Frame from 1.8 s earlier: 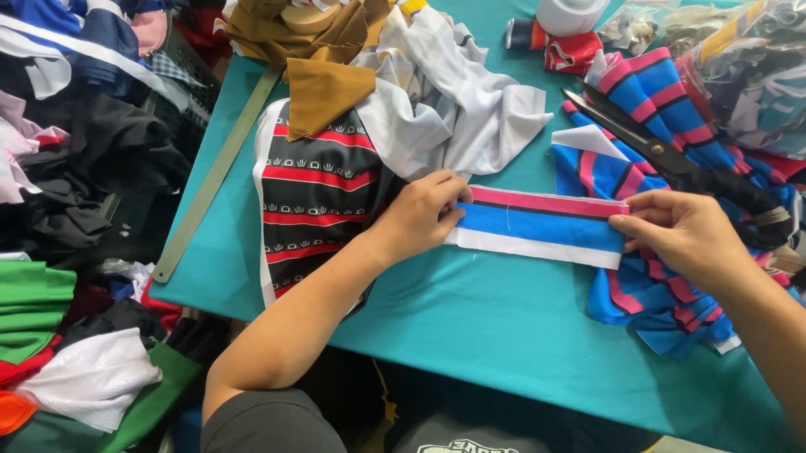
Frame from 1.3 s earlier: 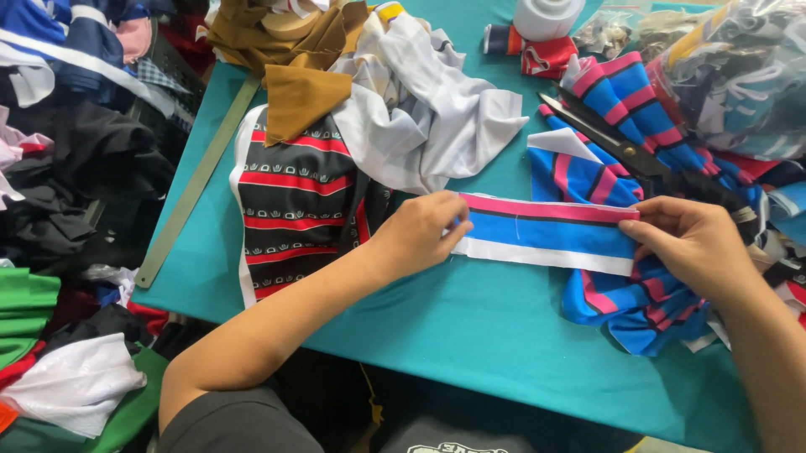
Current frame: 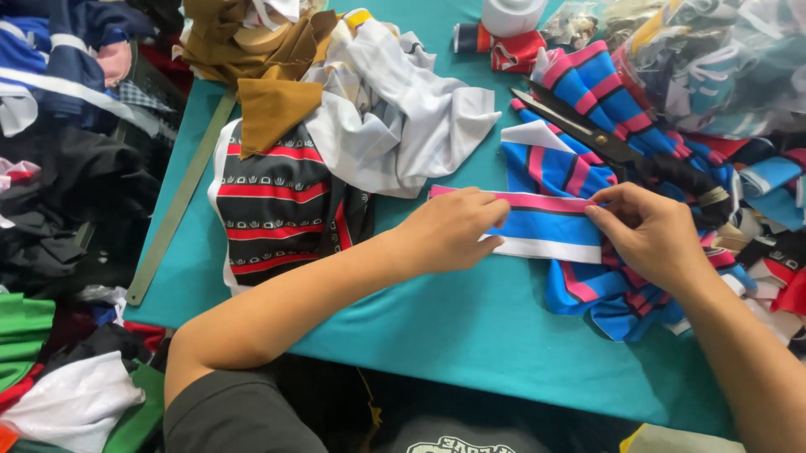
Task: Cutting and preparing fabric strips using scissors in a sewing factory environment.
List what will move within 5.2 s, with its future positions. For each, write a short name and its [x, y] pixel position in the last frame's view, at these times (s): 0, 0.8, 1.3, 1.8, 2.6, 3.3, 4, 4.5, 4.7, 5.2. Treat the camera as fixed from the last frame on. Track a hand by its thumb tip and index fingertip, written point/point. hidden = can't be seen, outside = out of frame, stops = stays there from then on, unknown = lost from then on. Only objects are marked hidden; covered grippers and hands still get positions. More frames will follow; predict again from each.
blue, pink and white fabric strip: [523, 224] [552, 227] [535, 217] [535, 212] [533, 211] [479, 226] [478, 229] [482, 231] [485, 231] [487, 238]
left hand: [497, 243]/[489, 229] [564, 206]/[571, 190] [500, 213]/[489, 201] [480, 221]/[497, 200] [461, 256]/[462, 251] [462, 245]/[456, 221] [456, 228]/[451, 202] [472, 280]/[477, 215] [468, 264]/[468, 230] [459, 235]/[454, 234]
right hand: [588, 211]/[587, 209] [593, 216]/[606, 189] [605, 199]/[628, 170] [606, 184]/[616, 157] [611, 181]/[625, 144] [488, 204]/[486, 171] [490, 203]/[487, 172] [492, 270]/[476, 201] [492, 261]/[484, 200] [504, 214]/[519, 204]

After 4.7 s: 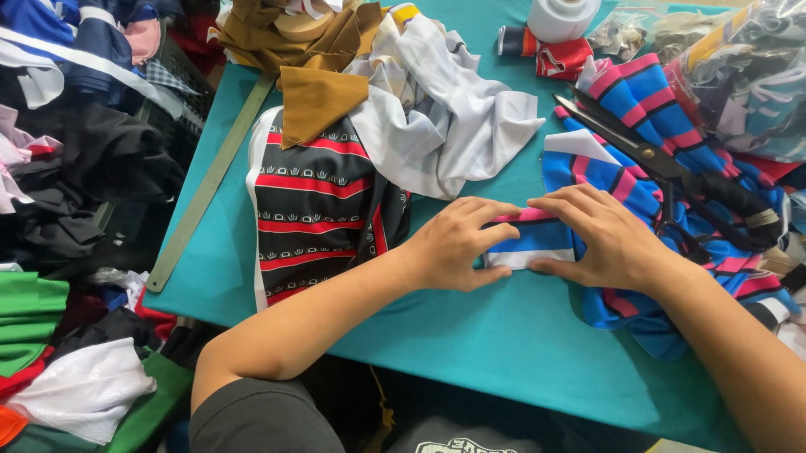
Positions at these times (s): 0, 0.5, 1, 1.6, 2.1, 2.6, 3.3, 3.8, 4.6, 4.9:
blue, pink and white fabric strip: [530, 238] [529, 245] [527, 246] [557, 243] [551, 228] [566, 236] [553, 246] [544, 233] stops
left hand: [509, 271]/[514, 236] [504, 241]/[498, 239] [496, 232]/[503, 218] [551, 238]/[559, 218] [549, 188]/[533, 218] [566, 216]/[555, 220] [544, 209]/[535, 232] [539, 208]/[533, 215] [525, 207]/[547, 195] [532, 215]/[542, 199]
right hand: [534, 269]/[530, 206] [546, 221]/[562, 213] [550, 213]/[548, 208] [562, 214]/[563, 210] [569, 226]/[567, 203] [575, 223]/[565, 220] [567, 218]/[551, 217] [568, 213]/[556, 203] [565, 216]/[541, 192] [568, 210]/[546, 193]

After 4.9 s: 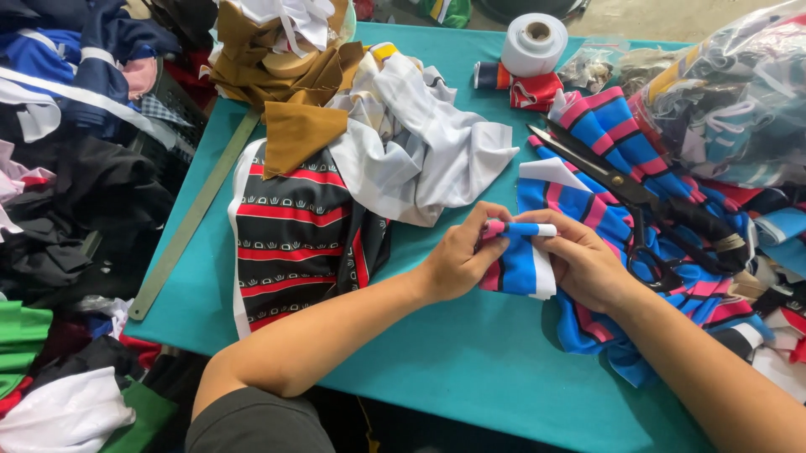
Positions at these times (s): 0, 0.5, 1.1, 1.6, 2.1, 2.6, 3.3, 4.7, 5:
left hand: [501, 240]/[510, 225] [482, 230]/[507, 227] [511, 244]/[516, 231] [501, 240]/[504, 217] [503, 249]/[515, 223] [499, 242]/[506, 224] [507, 250]/[494, 234] [513, 241]/[512, 233] [515, 244]/[513, 237]
right hand: [538, 235]/[517, 219] [540, 243]/[520, 235] [544, 241]/[524, 234] [528, 244]/[527, 227] [522, 251]/[517, 235] [528, 246]/[523, 225] [542, 246]/[526, 213] [531, 244]/[515, 220] [529, 246]/[514, 222]

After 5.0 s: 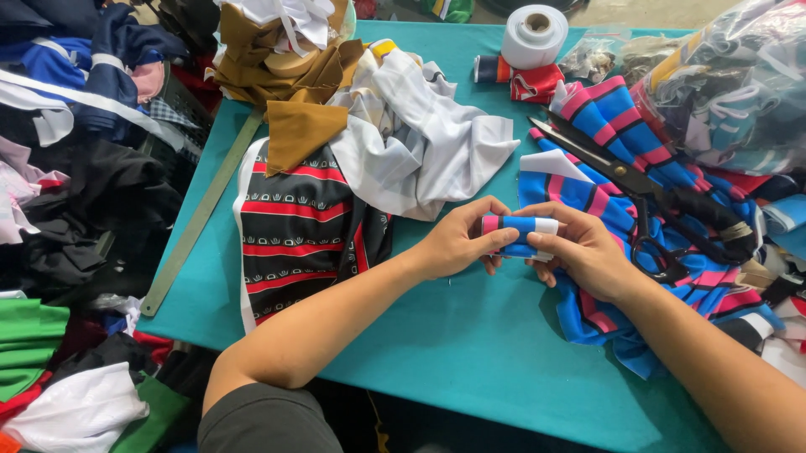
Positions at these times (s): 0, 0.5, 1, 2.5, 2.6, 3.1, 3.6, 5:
blue, pink and white fabric strip: [521, 235] [518, 230] [522, 226] [516, 240] [517, 236] [516, 230] [530, 183] [554, 216]
left hand: [516, 234]/[514, 228] [513, 233]/[512, 218] [513, 227]/[511, 214] [525, 247]/[520, 239] [516, 239]/[514, 237] [504, 219]/[479, 241] [506, 243]/[494, 231] [502, 257]/[513, 259]
right hand: [530, 236]/[515, 213] [527, 238]/[516, 218] [532, 231]/[521, 212] [526, 239]/[527, 203] [547, 217]/[542, 193] [550, 217]/[545, 219] [560, 112]/[559, 77] [650, 221]/[643, 230]

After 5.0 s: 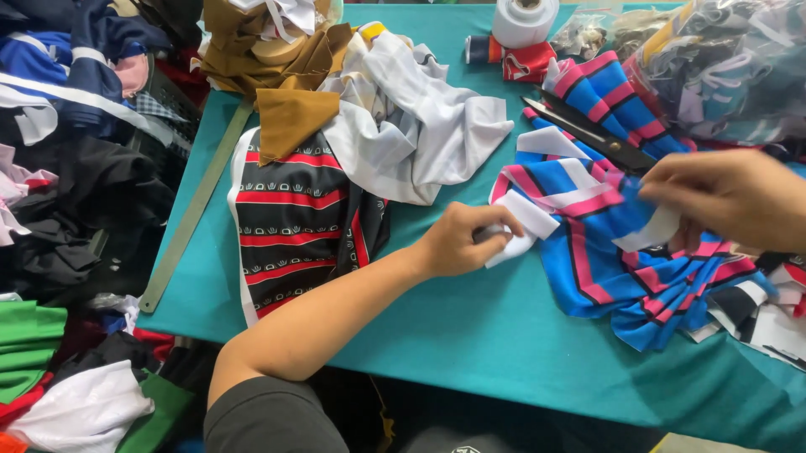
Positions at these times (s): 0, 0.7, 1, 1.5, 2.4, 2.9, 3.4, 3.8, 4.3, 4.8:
blue, pink and white fabric strip: [554, 195] [517, 163] [559, 130] [496, 198] [504, 211] [508, 192] [528, 193] [524, 195] [519, 189] [514, 193]
large black scissors: [626, 155] [626, 155] [626, 155] [626, 155] [626, 155] [626, 155] [626, 155] [626, 155] [626, 155] [606, 166]
left hand: [504, 238]/[516, 240] [512, 246]/[523, 244] [506, 226]/[514, 221] [491, 199]/[491, 232] [493, 195]/[493, 194] [468, 164]/[482, 164] [520, 232]/[502, 161] [518, 255]/[543, 216] [519, 259]/[538, 242] [516, 262]/[538, 253]
right hand: [650, 195]/[643, 205] [541, 238]/[536, 228] [731, 108]/[731, 109] [502, 302]/[497, 304] [506, 296]/[501, 281] [514, 238]/[506, 241] [541, 212]/[533, 171] [555, 225]/[558, 180] [656, 240]/[681, 185] [632, 206]/[689, 213]

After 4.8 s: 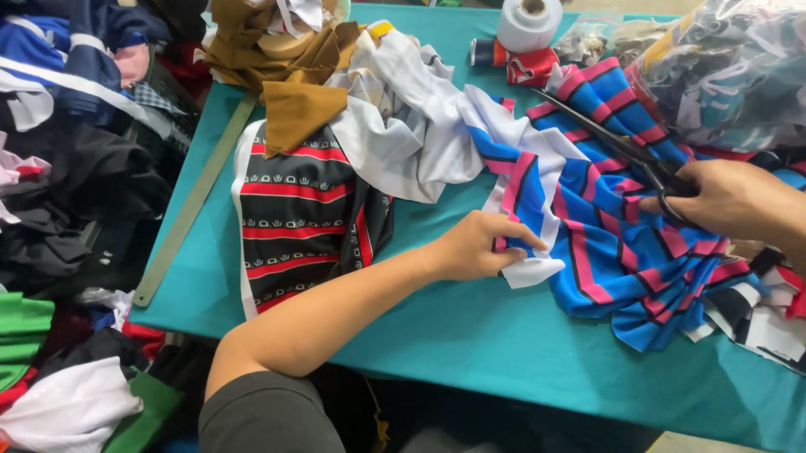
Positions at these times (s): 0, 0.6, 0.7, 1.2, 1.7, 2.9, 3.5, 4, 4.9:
blue, pink and white fabric strip: [523, 189] [520, 182] [520, 182] [522, 171] [553, 163] [553, 174] [544, 174] [545, 186] [552, 159]
large black scissors: [632, 152] [665, 123] [637, 124] [680, 130] [698, 132] [727, 125] [678, 145] [679, 143] [768, 132]
left hand: [524, 257]/[545, 249] [526, 245]/[545, 233] [521, 238]/[541, 238] [510, 217]/[534, 229] [564, 159]/[598, 125] [519, 123]/[526, 122] [495, 87]/[507, 79] [524, 140]/[516, 95] [628, 253]/[575, 276]
right hand: [635, 206]/[689, 214] [660, 204]/[677, 182] [655, 221]/[680, 183] [642, 219]/[661, 181] [618, 219]/[641, 197] [621, 229]/[633, 202] [609, 236]/[619, 203] [605, 235]/[617, 200] [632, 219]/[646, 198]

